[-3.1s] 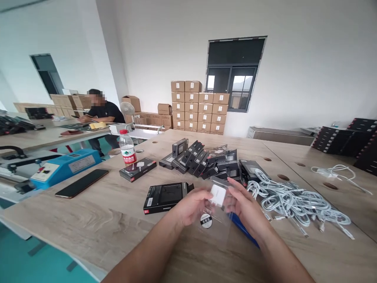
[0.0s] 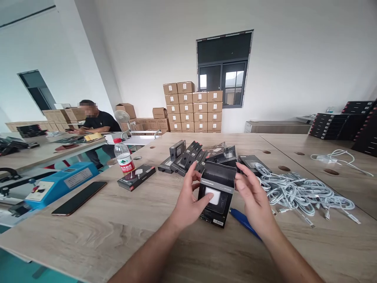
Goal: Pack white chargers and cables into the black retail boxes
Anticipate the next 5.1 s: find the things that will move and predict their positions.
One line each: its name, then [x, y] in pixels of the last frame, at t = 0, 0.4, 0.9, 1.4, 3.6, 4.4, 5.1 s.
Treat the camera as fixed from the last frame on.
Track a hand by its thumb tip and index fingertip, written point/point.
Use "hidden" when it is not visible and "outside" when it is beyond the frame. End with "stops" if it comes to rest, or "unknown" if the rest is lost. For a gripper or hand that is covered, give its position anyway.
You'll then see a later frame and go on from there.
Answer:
clear plastic tray with white charger: [213, 197] [211, 201] [212, 205] [212, 206] hidden hidden hidden
black retail box: [215, 197] [213, 201] [214, 205] [214, 206] outside hidden hidden
blue utility knife: [243, 222] [243, 222] [243, 222] [243, 222] [243, 222] [249, 225] [252, 201]
black retail box: [137, 177] [137, 177] [137, 177] [137, 177] [137, 177] [137, 177] [156, 166]
left hand: [212, 193]/[196, 165] [200, 186]/[202, 185] [202, 190]/[209, 187] [203, 195]/[210, 191] [192, 185]/[194, 183] [161, 177]/[157, 170] [161, 165]/[154, 163]
right hand: [232, 184]/[235, 167] [228, 192]/[227, 187] [228, 191]/[223, 188] [229, 193]/[223, 192] outside [246, 231]/[251, 222] [237, 189]/[240, 195]

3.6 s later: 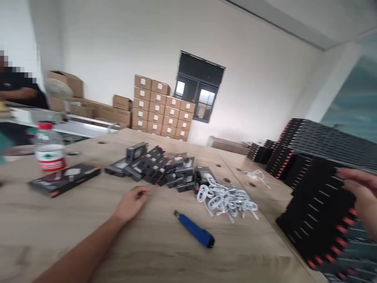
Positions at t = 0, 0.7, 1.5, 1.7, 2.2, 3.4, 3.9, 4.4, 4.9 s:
blue utility knife: [194, 230] [192, 231] [192, 208] [201, 192] [184, 203] [169, 208] [176, 204] [162, 211] [175, 200]
black retail box: [66, 178] [66, 178] [112, 170] [163, 166] [150, 186] [149, 189] [155, 208] [157, 200] [148, 183]
left hand: [146, 194]/[149, 191] [108, 183]/[104, 174] [114, 170]/[104, 166] [128, 162]/[150, 164] [142, 179]/[162, 181] [143, 179]/[161, 181] [155, 186]/[169, 201] [154, 185]/[170, 198] [158, 194]/[159, 175]
right hand: [347, 182]/[340, 170] [189, 238]/[195, 229] [189, 199]/[190, 204] [196, 194]/[193, 194] [185, 207]/[184, 196] [172, 212]/[169, 206] [179, 207]/[177, 198] [171, 214]/[165, 205] [175, 206]/[174, 202]

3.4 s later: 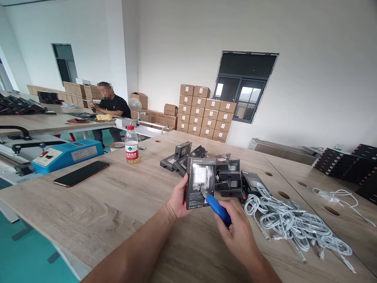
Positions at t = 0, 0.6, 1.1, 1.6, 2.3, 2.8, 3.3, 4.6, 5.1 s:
blue utility knife: [217, 208] [225, 205] [212, 209] [223, 201] [228, 205] [235, 241] [251, 240] stops
black retail box: [201, 183] [206, 204] [209, 196] [200, 178] [206, 184] [213, 196] [221, 209] [226, 200] [194, 178]
clear plastic wrap: hidden hidden hidden hidden hidden hidden [213, 208] [222, 202] [235, 189]
left hand: [189, 173]/[205, 177] [199, 181]/[213, 200] [199, 180]/[214, 196] [204, 189]/[204, 171] [203, 197]/[209, 186] unknown
right hand: [218, 213]/[215, 205] [226, 209]/[224, 199] [218, 215]/[211, 203] [222, 207]/[220, 203] [225, 198]/[223, 201] [224, 225]/[233, 229] [247, 195]/[247, 209] [247, 191]/[246, 198] [262, 204]/[259, 205]

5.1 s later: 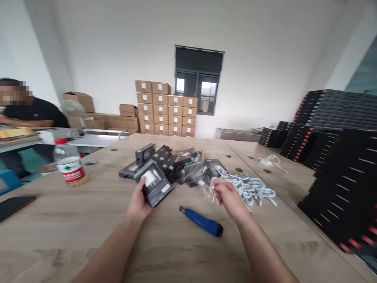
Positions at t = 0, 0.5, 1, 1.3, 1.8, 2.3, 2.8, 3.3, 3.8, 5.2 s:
blue utility knife: [201, 222] [201, 222] [201, 222] [205, 216] [311, 246] stops
black retail box: [154, 183] [157, 187] [161, 191] [155, 207] [161, 207] [167, 196] [170, 202] [176, 203] [167, 197] [137, 210]
clear plastic wrap: [200, 180] outside hidden hidden hidden hidden hidden hidden hidden hidden

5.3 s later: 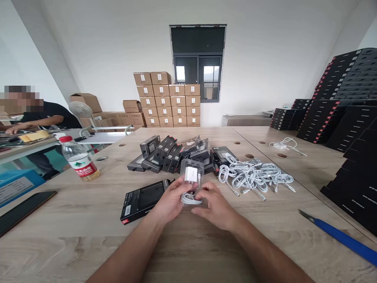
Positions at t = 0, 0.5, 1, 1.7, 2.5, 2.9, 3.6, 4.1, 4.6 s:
black retail box: [146, 200] [146, 200] [146, 200] [146, 200] [159, 201] [161, 190] [194, 195] [202, 190] [199, 193]
clear plastic tray with white charger: [191, 182] [188, 187] [192, 191] [194, 195] [201, 168] [196, 177] [206, 167] [203, 193] [201, 195]
coiled white cable: [191, 200] [201, 205] [204, 204] [235, 168] hidden hidden hidden hidden hidden
left hand: [194, 184]/[193, 178] [191, 193]/[195, 182] [195, 198]/[199, 180] [195, 191]/[198, 180] [181, 206]/[182, 178] [183, 198]/[181, 167] [206, 202]/[188, 159] [200, 189]/[190, 168] [192, 186]/[191, 177]
right hand: [192, 210]/[196, 202] [202, 198]/[193, 189] [200, 195]/[195, 183] [237, 167]/[239, 155] [219, 171]/[222, 160] [210, 177]/[211, 165] [219, 172]/[216, 165] [224, 171]/[224, 166] [218, 181]/[220, 175]

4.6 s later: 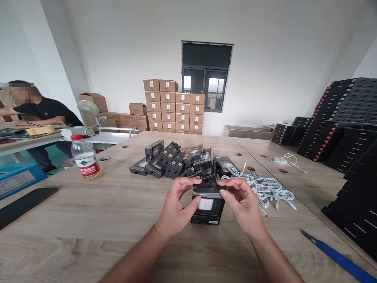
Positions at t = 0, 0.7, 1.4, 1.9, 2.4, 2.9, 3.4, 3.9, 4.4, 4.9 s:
blue utility knife: [338, 259] [338, 259] [338, 259] [338, 259] [338, 259] [338, 259] [262, 224] [203, 196] stops
black retail box: [207, 201] [206, 204] [114, 208] [95, 211] stops
black retail box: hidden hidden hidden [209, 156] [213, 175] [183, 177] [187, 181] [180, 181] [182, 182] [183, 182]
left hand: [197, 194]/[197, 185] [199, 200]/[200, 179] [141, 191]/[138, 171] [211, 160]/[213, 152] [201, 180]/[190, 157] [185, 181]/[189, 174] [171, 171]/[190, 174] [169, 171]/[185, 172] [170, 172]/[186, 173] [171, 173]/[189, 175]
right hand: [223, 191]/[225, 186] [220, 191]/[216, 185] [207, 195]/[198, 189] [212, 190]/[207, 188] [228, 179]/[225, 182] [252, 202]/[252, 197] unknown

